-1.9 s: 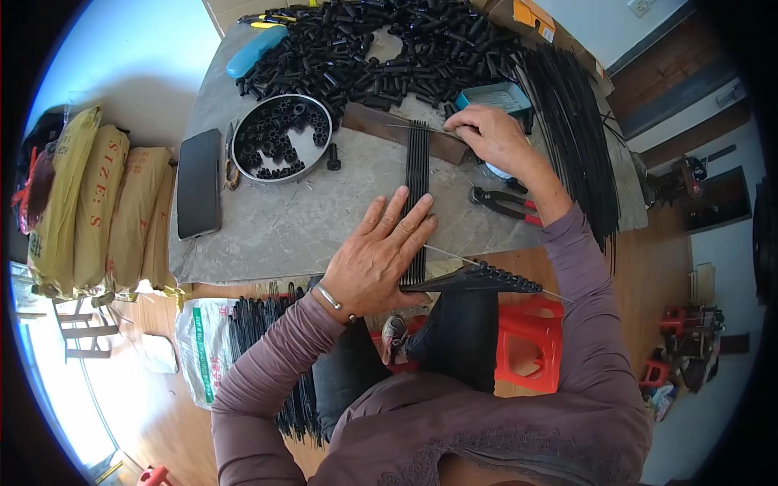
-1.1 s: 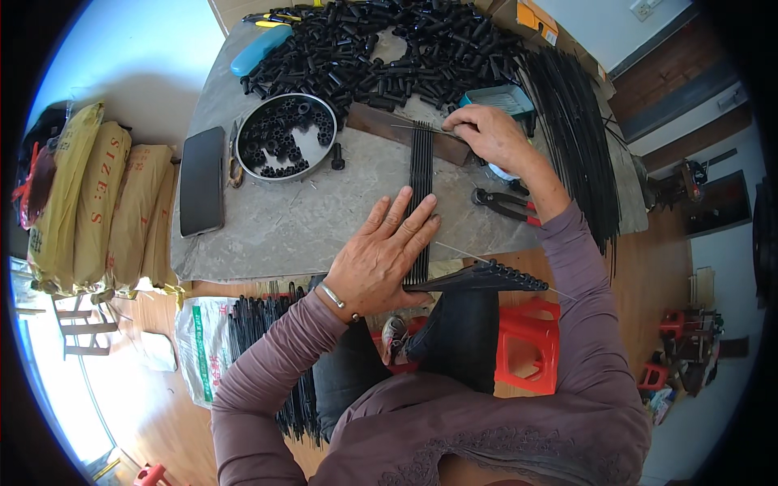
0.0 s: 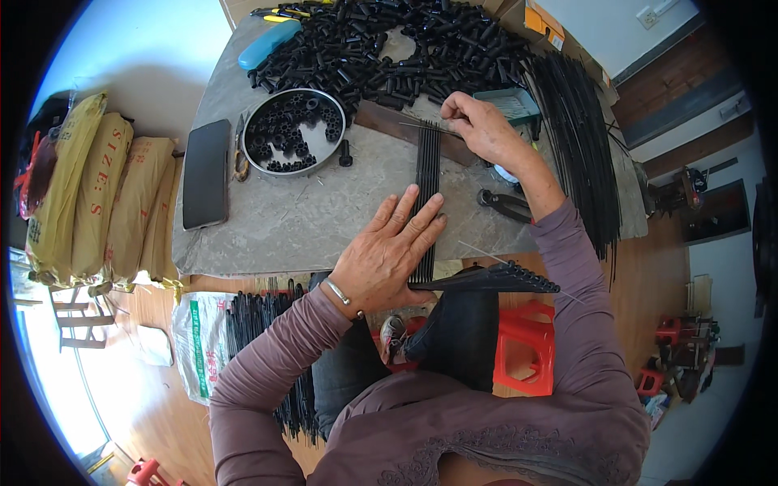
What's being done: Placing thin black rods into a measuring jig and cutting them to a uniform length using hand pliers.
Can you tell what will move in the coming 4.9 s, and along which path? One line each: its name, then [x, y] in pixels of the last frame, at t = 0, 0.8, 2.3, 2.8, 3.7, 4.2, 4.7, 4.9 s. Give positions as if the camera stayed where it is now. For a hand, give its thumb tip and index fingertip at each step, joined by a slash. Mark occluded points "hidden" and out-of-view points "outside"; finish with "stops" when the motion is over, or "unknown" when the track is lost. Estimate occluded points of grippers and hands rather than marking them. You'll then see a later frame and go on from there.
bundle of thin black rods: [425, 243] hidden [420, 384] [435, 245] [472, 350] [442, 376] [446, 392] [450, 373]
thin metal wire: [430, 125] [426, 123] hidden hidden hidden [455, 314] [465, 320] [461, 305]
right hand: [453, 122]/[450, 113] [447, 122]/[441, 108] [419, 384]/[405, 360] [415, 347]/[405, 327] [513, 300]/[482, 297] [626, 327]/[593, 322] [440, 357]/[419, 353] [448, 337]/[429, 331]

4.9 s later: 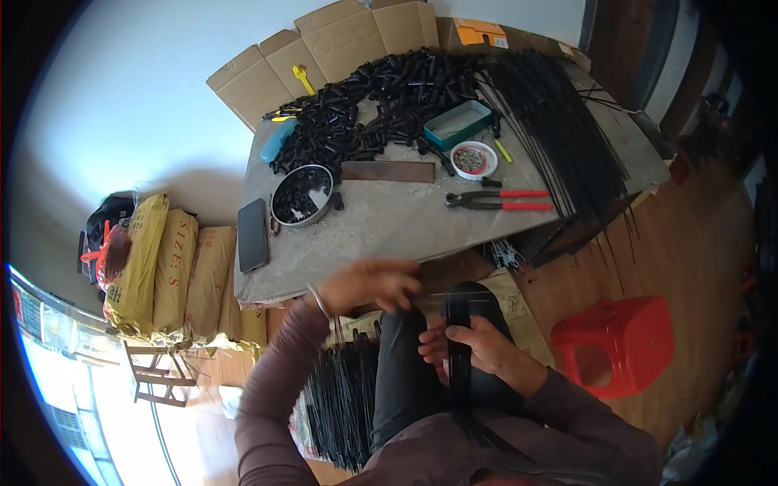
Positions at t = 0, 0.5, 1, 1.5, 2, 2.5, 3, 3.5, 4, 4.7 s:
bundle of thin black rods: [459, 364] [462, 326] [465, 322] [463, 332] [460, 343] [442, 369] [441, 382] [440, 374] [447, 377] [445, 377]
thin metal wire: [456, 298] hidden hidden hidden hidden [434, 299] [430, 307] [431, 310] [440, 306] [438, 304]
black plastic cylindrical cap: hidden hidden hidden hidden [386, 118] [373, 298] [367, 303] [372, 292] stops
left hand: [400, 285]/[414, 265] [367, 96]/[375, 92] [375, 121]/[383, 116] [380, 121]/[369, 115] [408, 132]/[403, 132] [395, 294]/[402, 283] [394, 298]/[398, 288] [397, 283]/[400, 279] [405, 295]/[407, 286] [405, 294]/[408, 284]
right hand: [449, 329]/[432, 327] [455, 307]/[442, 304] [457, 304]/[444, 301] [454, 308]/[439, 309] [452, 313]/[435, 313] [430, 331]/[417, 329] [426, 338]/[419, 341] [424, 342]/[419, 345] [434, 338]/[425, 340] [434, 335]/[425, 340]

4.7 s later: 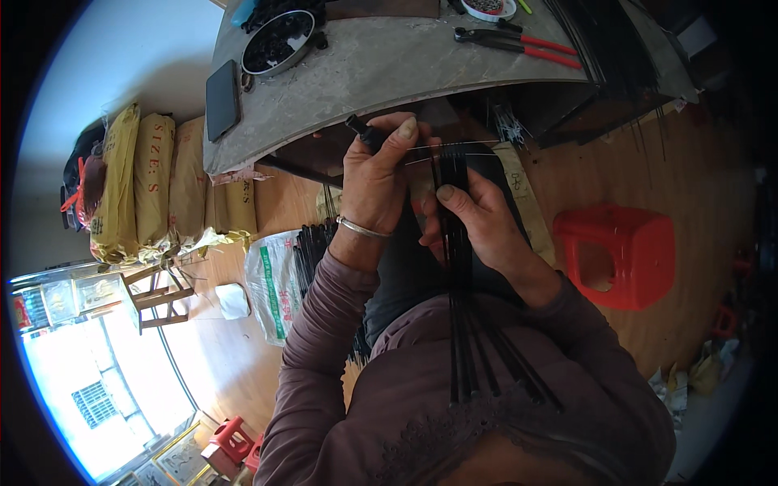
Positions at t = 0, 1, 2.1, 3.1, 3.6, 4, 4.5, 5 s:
bundle of thin black rods: [457, 241] [455, 240] [453, 243] [454, 236] [445, 229] [448, 232] [446, 240] [452, 246]
thin metal wire: [450, 143] [445, 144] [442, 143] [444, 139] [436, 145] [435, 142] [428, 151] [434, 155]
black plastic cylindrical cap: [366, 132] [363, 134] [363, 136] [344, 152] [369, 165] [374, 167] [371, 178] [307, 161]
left hand: [407, 126]/[410, 117] [403, 127]/[408, 116] [400, 124]/[405, 115] [377, 143]/[388, 133] [410, 168]/[406, 154] [410, 165]/[409, 152] [411, 174]/[410, 162] [324, 127]/[374, 131]
right hand: [444, 183]/[432, 192] [442, 186]/[430, 189] [438, 186]/[426, 190] [434, 187]/[426, 182] [421, 197]/[424, 199] [423, 190]/[415, 194] [422, 207]/[421, 207] [418, 199]/[415, 169]

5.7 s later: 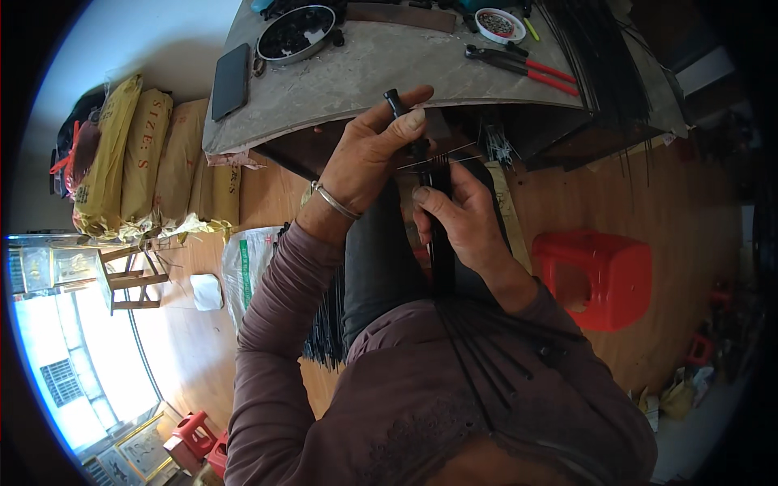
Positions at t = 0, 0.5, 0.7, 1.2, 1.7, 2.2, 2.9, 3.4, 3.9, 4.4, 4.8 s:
bundle of thin black rods: [441, 249] [441, 250] [441, 250] [439, 250] [440, 248] [441, 241] [454, 233] [466, 227] [432, 200] [438, 205] [438, 211]
thin metal wire: [438, 156] [437, 153] [440, 152] [439, 150] [432, 151] [434, 161] [457, 152] [462, 146] [467, 141] stops
black plastic cylindrical cap: [405, 119] [412, 123] [413, 120] [412, 120] [408, 125] [408, 130] [433, 126] [449, 112] [452, 104] [449, 111] [449, 110]
left hand: [415, 114]/[426, 95] [419, 126]/[417, 91] [425, 126]/[421, 91] [421, 127]/[414, 95] [401, 120]/[408, 100] [421, 180]/[415, 151] [429, 179]/[440, 146] [464, 241]/[447, 194] [447, 148]/[440, 124] [451, 156]/[441, 134] [446, 162]/[435, 136]
right hand: [418, 191]/[420, 186] [421, 187]/[421, 184] [423, 185]/[423, 180] [420, 186]/[421, 180] [422, 183]/[416, 183] [418, 202]/[416, 191] [444, 186]/[427, 175] [442, 170]/[438, 165] [442, 163]/[452, 132] [442, 181]/[450, 179] [446, 172]/[447, 181]

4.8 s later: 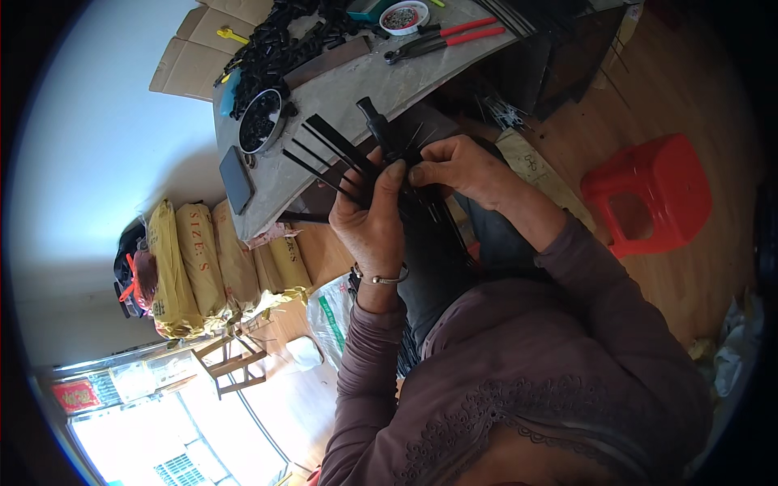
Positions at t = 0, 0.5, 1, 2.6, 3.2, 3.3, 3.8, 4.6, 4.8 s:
bundle of thin black rods: [416, 211] [411, 217] [411, 220] [405, 219] [413, 215] [413, 217] [400, 215] [408, 223] [402, 222]
thin metal wire: [412, 140] [412, 148] [403, 153] [397, 156] [408, 157] [411, 159] [383, 158] [382, 168] [382, 170]
black plastic cylindrical cap: [379, 126] [371, 137] [369, 140] [363, 141] [372, 136] [373, 137] [351, 141] [351, 148] [347, 151]
left hand: [395, 170]/[378, 155] [391, 168]/[375, 160] [388, 173]/[374, 161] [368, 171]/[381, 155] [372, 164]/[401, 148] [373, 163]/[402, 149] [352, 162]/[370, 143] [355, 172]/[364, 147] [353, 173]/[359, 151]
right hand: [408, 176]/[418, 182] [402, 191]/[406, 189] [402, 190]/[398, 190] [387, 190]/[392, 169] [403, 191]/[394, 161] [403, 192]/[392, 161] [389, 176]/[393, 143] [402, 170]/[404, 174] [433, 63]/[438, 59]

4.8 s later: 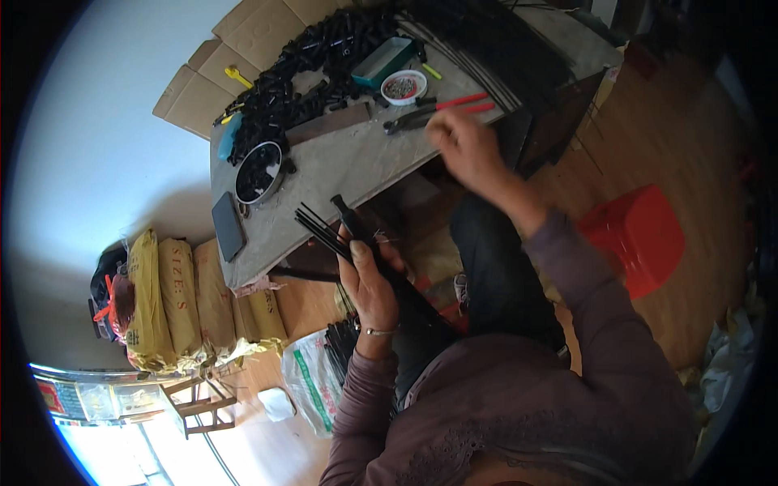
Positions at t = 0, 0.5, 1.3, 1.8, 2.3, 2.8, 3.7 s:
bundle of thin black rods: [395, 286] [390, 288] [400, 291] [398, 290] [398, 295] [391, 307] [400, 304]
thin metal wire: [379, 237] [381, 248] [379, 240] [377, 237] [381, 246] [371, 263] [391, 259]
black plastic cylindrical cap: [349, 216] [347, 223] [342, 216] [343, 215] [344, 218] [337, 237] [358, 230]
red-handled pliers: [432, 113] [430, 127] [439, 226] [433, 220] [448, 263] [447, 259] [461, 258]
left hand: [354, 238]/[359, 216] [344, 241]/[380, 236] [344, 235]/[373, 235] [347, 232]/[374, 235] [342, 242]/[375, 238] [330, 263]/[378, 255] [350, 261]/[397, 254]
right hand: [431, 137]/[436, 133] [455, 142]/[450, 126] [477, 222]/[469, 212] [482, 215]/[466, 207] [465, 281]/[468, 271] [474, 286]/[481, 280] [494, 291]/[484, 281]

